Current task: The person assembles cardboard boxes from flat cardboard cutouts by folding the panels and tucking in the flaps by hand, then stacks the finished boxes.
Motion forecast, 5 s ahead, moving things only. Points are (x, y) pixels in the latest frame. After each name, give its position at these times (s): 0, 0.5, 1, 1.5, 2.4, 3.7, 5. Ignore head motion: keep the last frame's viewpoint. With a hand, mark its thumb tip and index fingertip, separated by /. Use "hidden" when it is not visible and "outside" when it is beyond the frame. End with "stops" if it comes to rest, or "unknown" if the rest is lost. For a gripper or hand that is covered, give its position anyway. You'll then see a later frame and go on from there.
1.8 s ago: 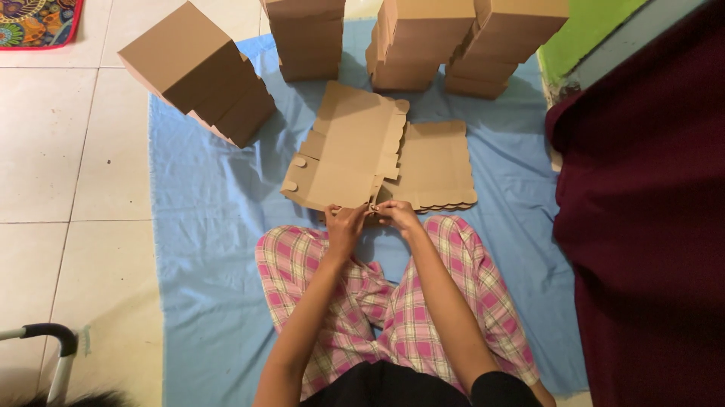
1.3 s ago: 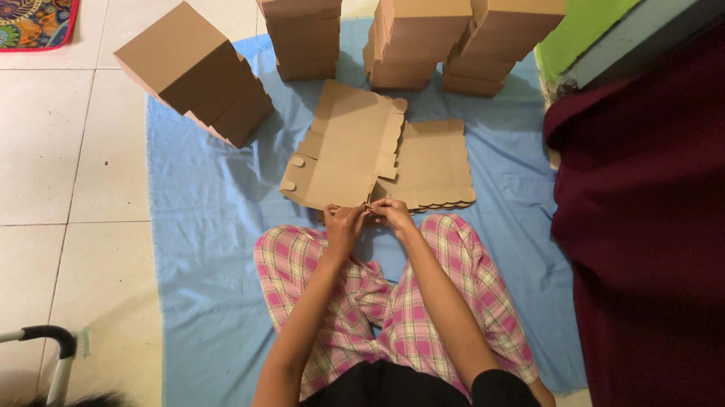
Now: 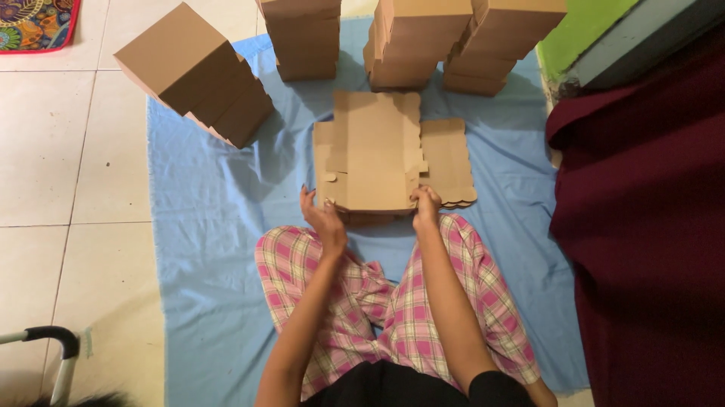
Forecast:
left hand: (329, 201)/(317, 190) (333, 200)/(337, 197) (333, 205)/(340, 201) (344, 210)/(347, 198) (352, 209)/(344, 192) (350, 209)/(346, 197) (352, 210)/(349, 205)
right hand: (414, 194)/(417, 193) (419, 189)/(423, 191) (343, 214)/(345, 213) (364, 203)/(370, 212) (366, 200)/(367, 205) (365, 201)/(362, 187) (368, 198)/(371, 203)

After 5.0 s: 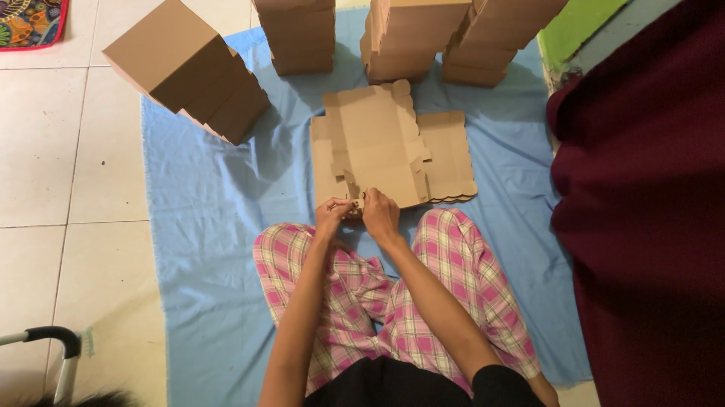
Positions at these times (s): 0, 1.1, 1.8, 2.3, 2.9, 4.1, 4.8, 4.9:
right hand: (367, 194)/(370, 199) (365, 196)/(369, 202) (366, 199)/(366, 204) (367, 197)/(365, 206) (365, 198)/(364, 194) (366, 198)/(365, 191) (372, 210)/(369, 205) (372, 210)/(369, 203)

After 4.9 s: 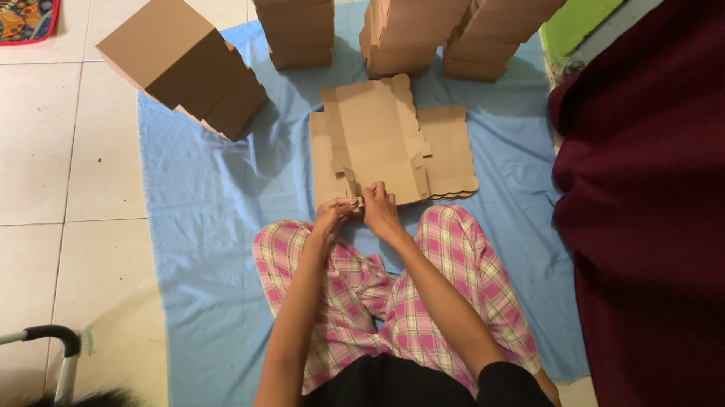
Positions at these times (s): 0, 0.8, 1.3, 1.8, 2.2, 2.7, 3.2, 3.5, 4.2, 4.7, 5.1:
left hand: (354, 207)/(352, 200) (360, 210)/(357, 204) (363, 204)/(356, 199) (355, 211)/(343, 186) (346, 210)/(349, 186) (382, 168)/(384, 157) (404, 152)/(402, 134) (394, 162)/(395, 144) (403, 180)/(406, 175) stops
right hand: (371, 209)/(367, 202) (373, 203)/(368, 197) (378, 193)/(375, 184) (397, 184)/(419, 175) (400, 178)/(415, 163) (403, 184)/(411, 166) (408, 181)/(405, 168) (408, 178)/(409, 177) stops

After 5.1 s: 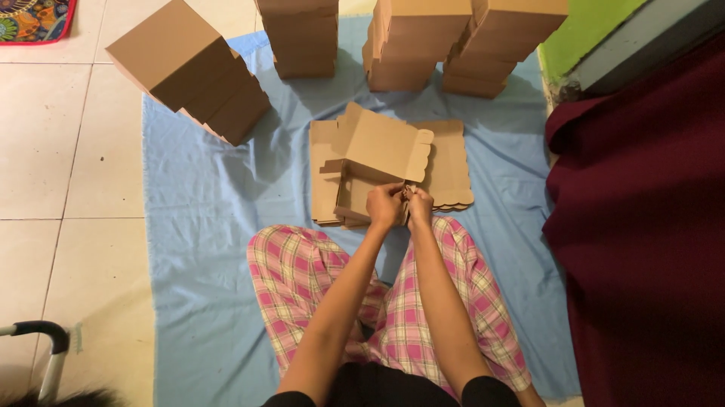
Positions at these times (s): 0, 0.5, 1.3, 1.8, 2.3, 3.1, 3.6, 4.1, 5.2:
brown cardboard box cutout: (376, 167) (375, 168) (376, 169) (375, 169) (375, 170) (381, 171) (380, 174) (381, 176) (407, 193)
left hand: (400, 195)/(402, 186) (399, 194)/(401, 184) (403, 196)/(403, 185) (398, 196)/(403, 185) (398, 189)/(402, 190) (344, 182)/(329, 167) (352, 198)/(329, 186) (343, 198)/(331, 178) (366, 215)/(378, 193)
right hand: (407, 190)/(406, 188) (410, 188)/(412, 186) (409, 188)/(410, 187) (410, 187)/(413, 187) (403, 186)/(407, 186) (404, 187)/(410, 184) (411, 189)/(416, 179) (407, 184)/(417, 176) (395, 181)/(400, 174)

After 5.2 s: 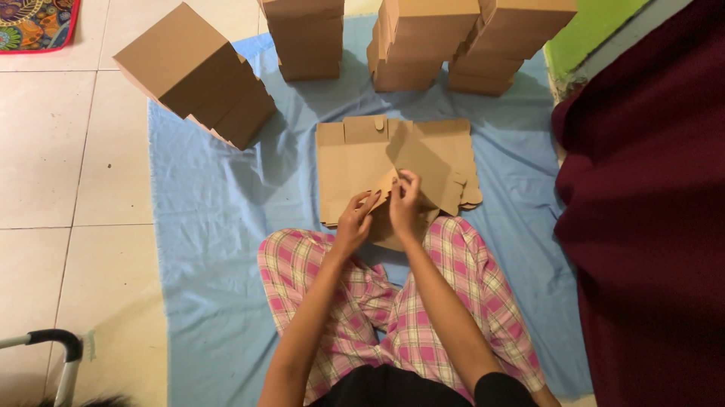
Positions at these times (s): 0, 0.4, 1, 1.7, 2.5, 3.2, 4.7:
brown cardboard box cutout: (410, 192) (410, 190) (390, 185) stops
left hand: (369, 216)/(381, 193) (368, 210)/(376, 189) (354, 204)/(353, 205) (351, 200)/(350, 200) stops
right hand: (397, 180)/(402, 173) (400, 179)/(400, 173) (368, 198)/(367, 194) stops

